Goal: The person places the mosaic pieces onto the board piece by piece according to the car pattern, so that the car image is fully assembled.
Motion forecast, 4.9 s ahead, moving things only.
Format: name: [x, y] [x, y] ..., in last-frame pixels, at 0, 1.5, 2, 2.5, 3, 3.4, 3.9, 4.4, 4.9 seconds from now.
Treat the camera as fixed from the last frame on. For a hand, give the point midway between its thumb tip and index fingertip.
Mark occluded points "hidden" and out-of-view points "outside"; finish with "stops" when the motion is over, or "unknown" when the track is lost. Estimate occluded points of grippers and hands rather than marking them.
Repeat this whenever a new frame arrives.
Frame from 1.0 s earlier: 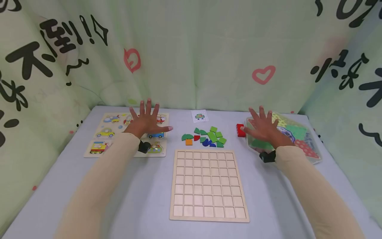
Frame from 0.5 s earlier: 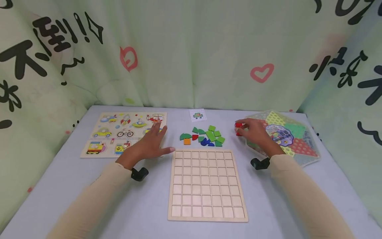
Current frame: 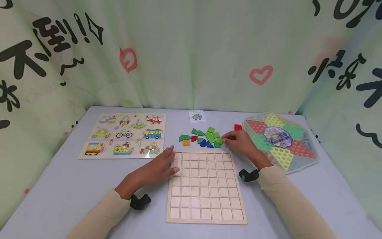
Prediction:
dark green quarter-circle tile: [217, 145] [216, 144] [218, 141] [215, 139] [201, 152] [197, 159] [194, 167] stops
left hand: [183, 160] [185, 181] stops
right hand: [227, 139] [219, 142] [221, 140] [218, 139] [205, 151] [202, 158] [199, 166] [198, 167] [201, 160]

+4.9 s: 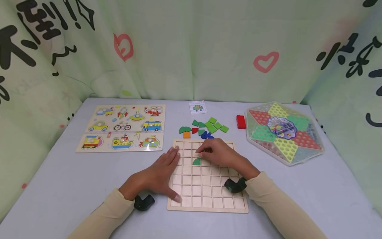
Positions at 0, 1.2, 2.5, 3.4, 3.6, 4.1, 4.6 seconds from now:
light green square tile: [224, 129] [224, 129] [223, 131] [210, 151] [209, 156] [206, 161] [205, 161]
right hand: [203, 153] [231, 126] [227, 129] [216, 147] [213, 152] [210, 158] [208, 158]

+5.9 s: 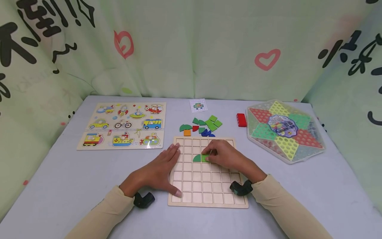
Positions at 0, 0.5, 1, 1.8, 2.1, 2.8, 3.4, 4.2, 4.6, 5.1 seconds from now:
dark green quarter-circle tile: [202, 122] [202, 122] [202, 122] [202, 122] [202, 122] [202, 123] [201, 122] [208, 124] [210, 133] [211, 152]
right hand: [209, 156] [217, 143] [223, 135] [210, 124] [207, 119] [206, 120] [205, 122] [213, 123] [213, 134] [215, 149]

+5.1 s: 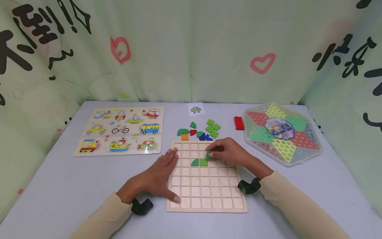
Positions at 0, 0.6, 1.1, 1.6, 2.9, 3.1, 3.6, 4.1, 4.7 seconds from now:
dark green quarter-circle tile: [199, 133] [199, 133] [199, 133] [199, 133] [199, 133] [199, 133] [199, 134] [199, 134] [204, 127]
right hand: [213, 153] [216, 157] [216, 158] [215, 157] [206, 130] [205, 130] [203, 132] [203, 133] [209, 127]

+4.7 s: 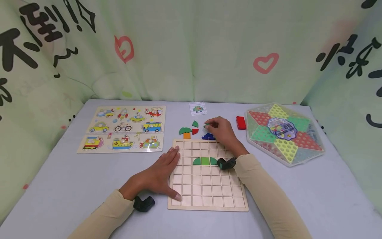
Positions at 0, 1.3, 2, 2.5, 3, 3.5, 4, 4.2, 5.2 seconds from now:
dark green quarter-circle tile: [206, 126] [211, 128] [203, 136] [193, 150] [187, 164] [186, 170] stops
right hand: [211, 126] [213, 127] [207, 135] [199, 149] [192, 161] [191, 168] [191, 169] [191, 168] [205, 144]

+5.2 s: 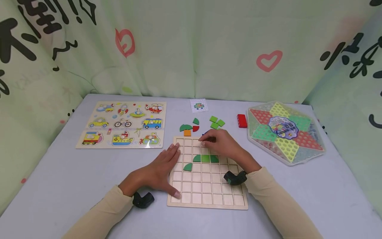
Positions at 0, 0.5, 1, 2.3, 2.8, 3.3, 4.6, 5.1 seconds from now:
light green square tile: [219, 132] [219, 132] [219, 132] [219, 132] [219, 132] [218, 131] [216, 134] [207, 148]
right hand: [206, 142] [219, 131] [225, 129] [212, 137] [224, 128] [224, 129] [220, 132] [210, 146]

